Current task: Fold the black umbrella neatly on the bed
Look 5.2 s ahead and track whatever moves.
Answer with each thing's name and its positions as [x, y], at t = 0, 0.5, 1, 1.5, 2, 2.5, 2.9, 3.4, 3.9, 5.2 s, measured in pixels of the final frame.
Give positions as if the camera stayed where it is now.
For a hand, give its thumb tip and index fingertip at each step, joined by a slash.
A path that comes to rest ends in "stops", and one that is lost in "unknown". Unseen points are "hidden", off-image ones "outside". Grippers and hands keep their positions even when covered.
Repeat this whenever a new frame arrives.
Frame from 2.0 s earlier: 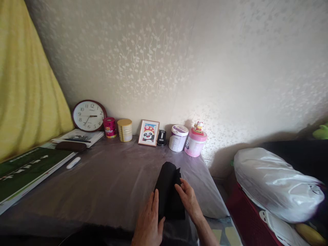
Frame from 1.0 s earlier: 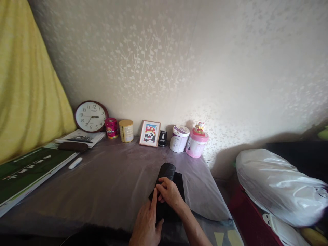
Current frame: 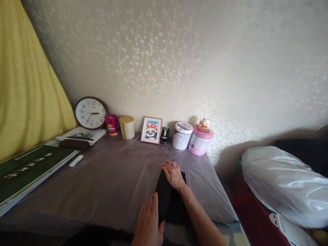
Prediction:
left hand: [157, 220]/[155, 194] [157, 218]/[155, 195] [158, 217]/[155, 193] [158, 218]/[156, 193] [158, 217]/[154, 194] [158, 215]/[154, 199] [158, 212]/[152, 188] stops
right hand: [164, 168]/[160, 170] [163, 182]/[158, 178] [190, 178]/[187, 177] [179, 187]/[179, 181] [166, 182]/[167, 176] [160, 184]/[157, 183] [159, 186]/[156, 188] [160, 191]/[155, 189] [165, 167]/[160, 165] [176, 177]/[175, 173]

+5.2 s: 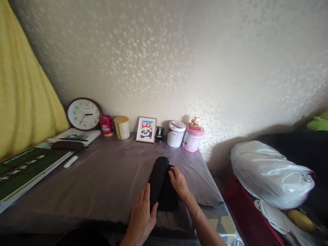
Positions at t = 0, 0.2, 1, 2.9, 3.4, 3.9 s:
black folding umbrella: [160, 183] [159, 183] [158, 187] [155, 189] [157, 191] [166, 178]
left hand: [153, 201]/[149, 184] [154, 202]/[150, 185] [156, 214]/[151, 193] unknown
right hand: [171, 172]/[169, 168] [161, 173]/[163, 169] [154, 174]/[164, 162] [153, 175]/[161, 163] [156, 174]/[165, 164] [172, 161]/[177, 156]

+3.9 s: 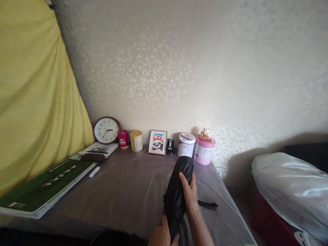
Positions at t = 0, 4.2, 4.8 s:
black folding umbrella: [178, 192] [185, 195] [181, 194]
left hand: [178, 235]/[171, 218] [173, 239]/[173, 198] [178, 224]/[169, 195]

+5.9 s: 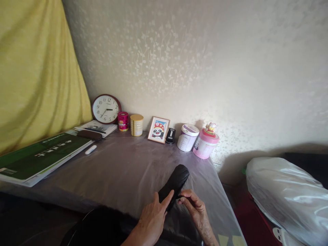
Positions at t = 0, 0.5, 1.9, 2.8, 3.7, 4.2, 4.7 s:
black folding umbrella: [172, 187] [173, 187] [171, 190] [167, 185] [180, 185] [181, 187] [181, 188]
left hand: [161, 211]/[173, 191] [159, 214]/[171, 193] [151, 220]/[162, 190] [140, 210]/[154, 181] [166, 212]/[167, 197] unknown
right hand: [181, 198]/[181, 197] [174, 184]/[172, 186] [198, 194]/[195, 191] [204, 201]/[198, 198] [207, 205]/[200, 205] unknown

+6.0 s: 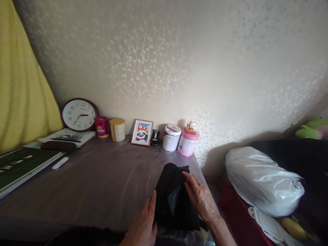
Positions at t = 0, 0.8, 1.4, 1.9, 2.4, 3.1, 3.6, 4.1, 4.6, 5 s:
left hand: [152, 222]/[155, 191] [150, 228]/[160, 207] [161, 216]/[168, 200] [154, 218]/[165, 202] [152, 222]/[162, 202] [154, 223]/[162, 200] [155, 224]/[162, 200] [155, 225]/[161, 201] [156, 216]/[155, 205] [154, 228]/[166, 203]
right hand: [187, 183]/[182, 175] [164, 175]/[161, 175] [161, 178]/[159, 179] [167, 171]/[163, 172] [164, 180]/[159, 181] [203, 196]/[202, 194] [192, 194]/[188, 191] [170, 179]/[168, 177] [163, 179]/[160, 180] [159, 190]/[154, 189]

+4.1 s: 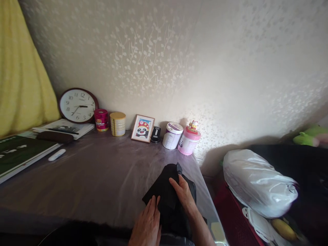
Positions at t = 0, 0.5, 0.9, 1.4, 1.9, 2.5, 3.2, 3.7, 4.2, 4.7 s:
left hand: [154, 222]/[161, 199] [156, 214]/[155, 202] [154, 226]/[166, 202] [151, 221]/[165, 198] [150, 220]/[165, 197] [151, 223]/[164, 195] [154, 225]/[164, 195] [155, 225]/[163, 197] [153, 217]/[156, 209] [158, 221]/[167, 197]
right hand: [171, 177]/[169, 176] [164, 177]/[161, 178] [160, 188]/[154, 186] [166, 172]/[161, 172] [168, 172]/[163, 170] [186, 171]/[184, 169] [194, 192]/[192, 190] [176, 175]/[172, 176] [164, 176]/[163, 172] [160, 184]/[154, 184]

